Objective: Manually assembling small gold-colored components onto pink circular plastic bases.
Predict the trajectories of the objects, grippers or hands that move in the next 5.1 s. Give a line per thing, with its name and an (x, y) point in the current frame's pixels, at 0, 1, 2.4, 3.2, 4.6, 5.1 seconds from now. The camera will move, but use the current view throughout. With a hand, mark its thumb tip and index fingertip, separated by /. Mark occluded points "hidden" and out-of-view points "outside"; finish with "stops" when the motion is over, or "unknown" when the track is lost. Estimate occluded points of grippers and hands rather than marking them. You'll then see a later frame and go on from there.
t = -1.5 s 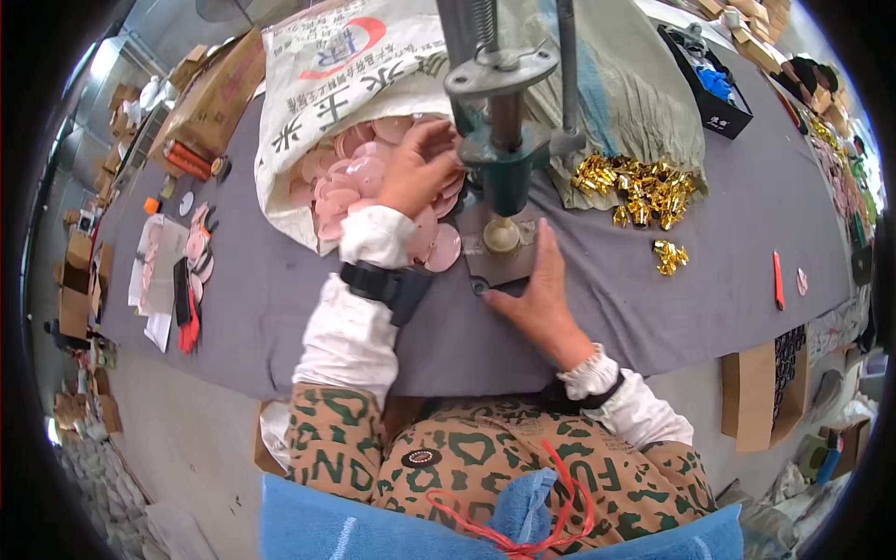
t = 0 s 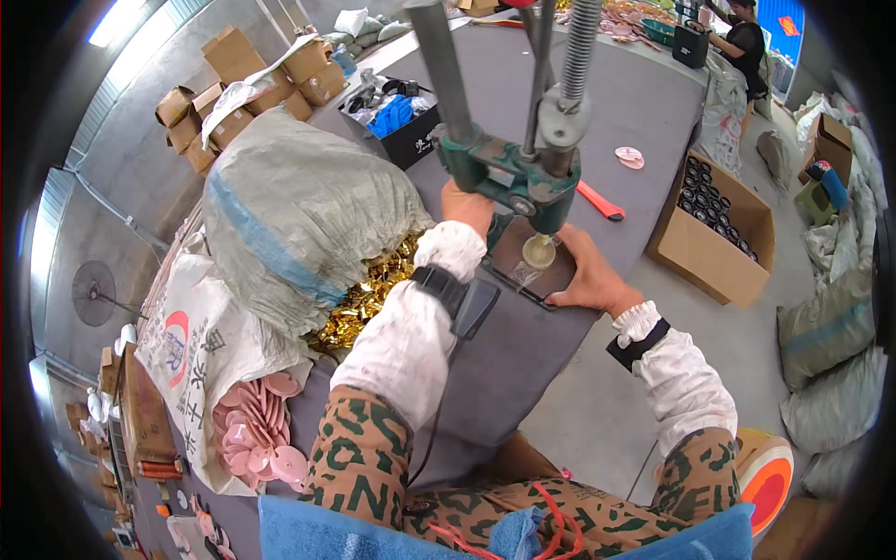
heap of gold components: (367, 291) (376, 289) (386, 306) (393, 332) (356, 365) (337, 388)
left hand: (494, 182)/(495, 171) (306, 334)/(304, 329) (323, 305)/(321, 308) (343, 296)/(344, 294) (349, 414)/(335, 398) (340, 443)/(315, 427)
right hand: (552, 300)/(554, 229) (355, 335)/(340, 328) (391, 259)/(396, 254) (357, 283)/(374, 253) (394, 327)/(367, 326) (376, 400)/(349, 400)

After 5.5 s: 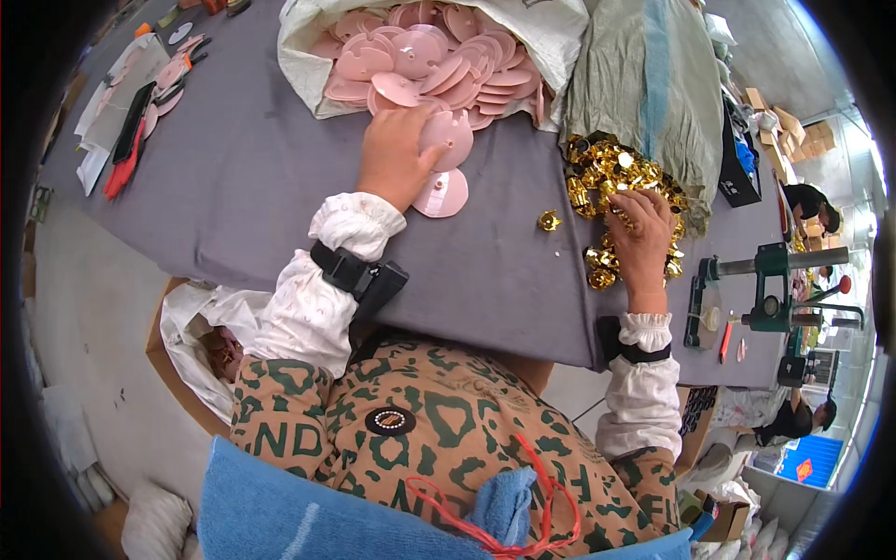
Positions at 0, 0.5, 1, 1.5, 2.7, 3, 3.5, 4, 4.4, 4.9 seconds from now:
pink plastic disc: (445, 140) (495, 211) (492, 203) (498, 213) (266, 127) (211, 112) (195, 133) stops
pink plastic disc: (441, 192) (441, 192) (441, 192) (441, 192) (441, 192) (441, 192) (448, 187) (457, 219) (466, 226) (445, 222)
small gold component: (622, 204) (546, 213) (534, 233) (511, 227) (278, 127) (211, 100) (188, 127) stops
small gold component: hidden hidden hidden hidden hidden (538, 226) (521, 242) (489, 246) (482, 246) (457, 246)
left hand: (441, 143)/(434, 103) (494, 220)/(484, 205) (490, 223)/(480, 210) (495, 238)/(488, 221) (264, 136)/(254, 131) (203, 114)/(192, 116) (449, 204)/(455, 164) (452, 215)/(455, 219) (469, 239)/(467, 232) (435, 234)/(437, 222)
right hand: (615, 216)/(615, 195) (552, 218)/(555, 202) (526, 241)/(542, 215) (516, 245)/(526, 221) (520, 239)/(516, 210) (540, 232)/(548, 220) (522, 252)/(530, 228) (487, 262)/(498, 234) (488, 257)/(497, 232) (462, 267)/(473, 235)

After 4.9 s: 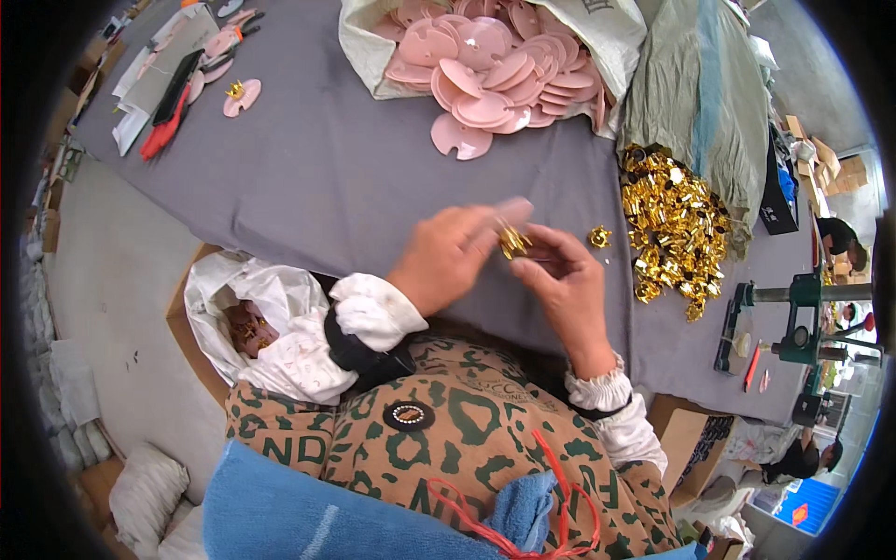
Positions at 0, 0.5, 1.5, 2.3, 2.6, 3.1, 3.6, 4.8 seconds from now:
pink plastic disc: (504, 216) (290, 24) stops
pink plastic disc: (461, 134) (461, 134) (565, 222) (293, 96) stops
pink plastic disc: hidden hidden (459, 158) (469, 161) (468, 154) (559, 225) (526, 218) (219, 42)
pink plastic disc: hidden hidden (447, 113) (447, 113) (447, 113) (447, 113) (447, 113) (562, 188)
small gold component: (512, 242) (283, 36) stops
small gold component: (599, 237) (593, 244) (573, 232) (289, 85) stops
small gold component: hidden hidden hidden hidden (611, 251) (566, 249) (533, 242) hidden
left hand: (491, 228)/(493, 215) (401, 103)/(397, 70) (550, 245)/(552, 230) (455, 164)/(447, 127) (474, 177)/(466, 130) (547, 247)/(551, 224) (520, 237)/(525, 222) (544, 198)/(547, 190)
right hand: (514, 265)/(526, 233) (584, 250)/(593, 224) (568, 246)/(584, 228) (638, 250)/(643, 240) (617, 253)/(617, 241) (571, 256)/(572, 239) (540, 252)/(543, 229) (591, 226)/(596, 210)

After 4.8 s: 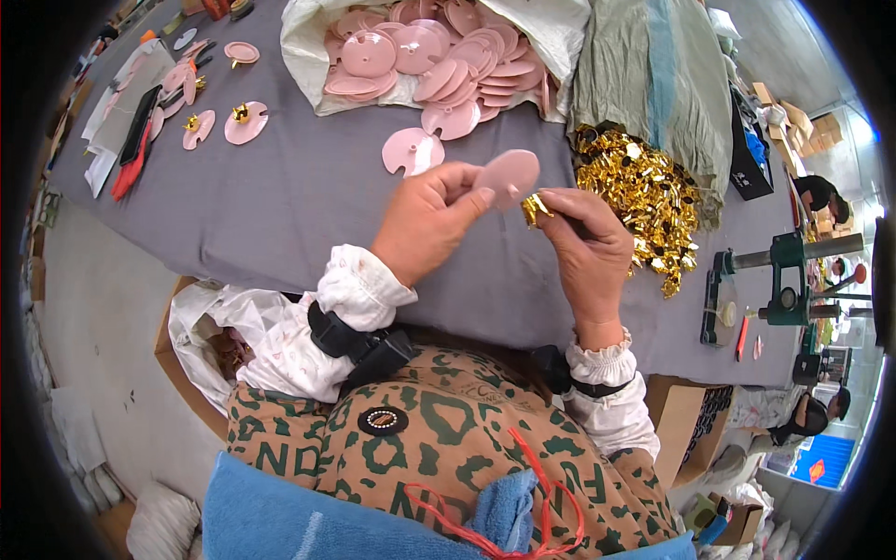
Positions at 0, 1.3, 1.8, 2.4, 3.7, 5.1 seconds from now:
heap of pink plastic discs: (434, 62) (434, 62) (434, 62) (434, 62) (433, 77) (481, 128)
pink plastic disc: (507, 179) (185, 105) stops
pink plastic disc: (413, 153) (413, 153) (472, 180) (522, 204) outside outside
small gold component: hidden (592, 199) (592, 206) (535, 219) outside hidden
left hand: (491, 191)/(496, 183) (379, 138)/(370, 110) (474, 187)/(470, 175) (512, 230)/(511, 211) (381, 13)/(370, 5) (503, 163)/(513, 137)
right hand: (545, 214)/(547, 197) (596, 205)/(601, 203) (585, 220)/(594, 200) (530, 232)/(545, 209) (453, 16)/(464, 5) (648, 277)/(654, 259)

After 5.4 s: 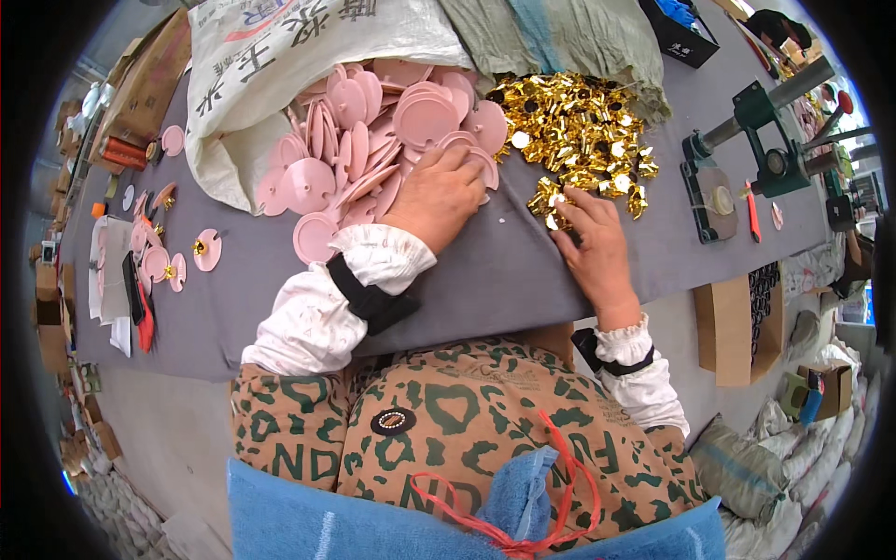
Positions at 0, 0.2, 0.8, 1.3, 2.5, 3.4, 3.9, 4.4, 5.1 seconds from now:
pink plastic disc: (472, 162) (470, 161) (484, 212) (492, 215) (179, 203) (204, 202) stops
pink plastic disc: hidden hidden hidden hidden hidden (475, 195) (484, 214) (462, 245) hidden
small gold component: (557, 218) (566, 225) (563, 229) (528, 227) (193, 199) hidden hidden hidden hidden
small gold component: hidden hidden hidden hidden (546, 199) (502, 206) (492, 234) (482, 261) hidden
left hand: (473, 198)/(481, 182) (463, 192)/(466, 179) (474, 226)/(466, 219) (489, 234)/(483, 227) (194, 215)/(185, 210) (477, 223)/(473, 207) (470, 250)/(472, 225) (447, 269)/(450, 253) (357, 208)/(346, 188)
right hand: (561, 234)/(563, 203) (565, 240)/(574, 217) (560, 241)/(573, 236) (530, 243)/(536, 218) (547, 209)/(551, 181) (499, 224)/(510, 194) (499, 234)/(505, 213) (486, 241)/(488, 231) (566, 190)/(568, 174)

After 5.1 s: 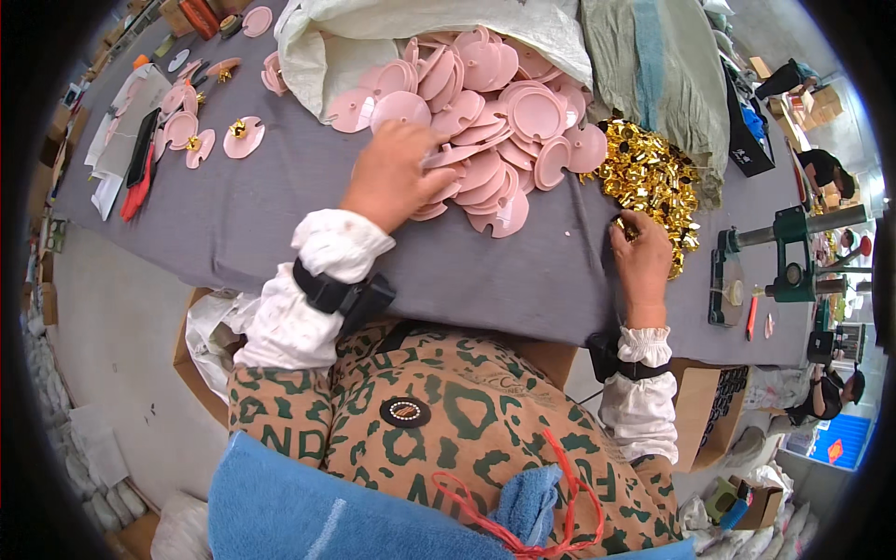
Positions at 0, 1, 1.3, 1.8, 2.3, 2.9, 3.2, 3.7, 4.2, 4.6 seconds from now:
pink plastic disc: hidden (530, 228) (517, 243) (309, 133) (204, 92) stops
pink plastic disc: hidden (433, 187) (433, 187) (433, 187) (452, 187) (540, 204) (546, 213) (545, 221) (346, 104) hidden
small gold component: (623, 227) (553, 236) hidden hidden hidden hidden hidden hidden hidden hidden
small gold component: hidden hidden hidden (624, 250) (579, 235) (540, 233) (550, 238) (553, 245) (359, 129) hidden
left hand: (441, 161)/(440, 136) (525, 227)/(534, 229) (509, 238)/(508, 227) (275, 132)/(273, 124) (429, 192)/(444, 144) (525, 226)/(527, 201) (528, 236)/(532, 215) (524, 247)/(529, 225) (332, 141)/(329, 130) (372, 221)/(377, 181)
right hand: (619, 231)/(626, 218) (548, 249)/(557, 216) (530, 264)/(534, 229) (625, 253)/(630, 239) (584, 240)/(587, 220) (547, 239)/(549, 221) (560, 242)/(564, 226) (561, 241)/(560, 224) (606, 233)/(612, 212) (618, 232)/(621, 219)

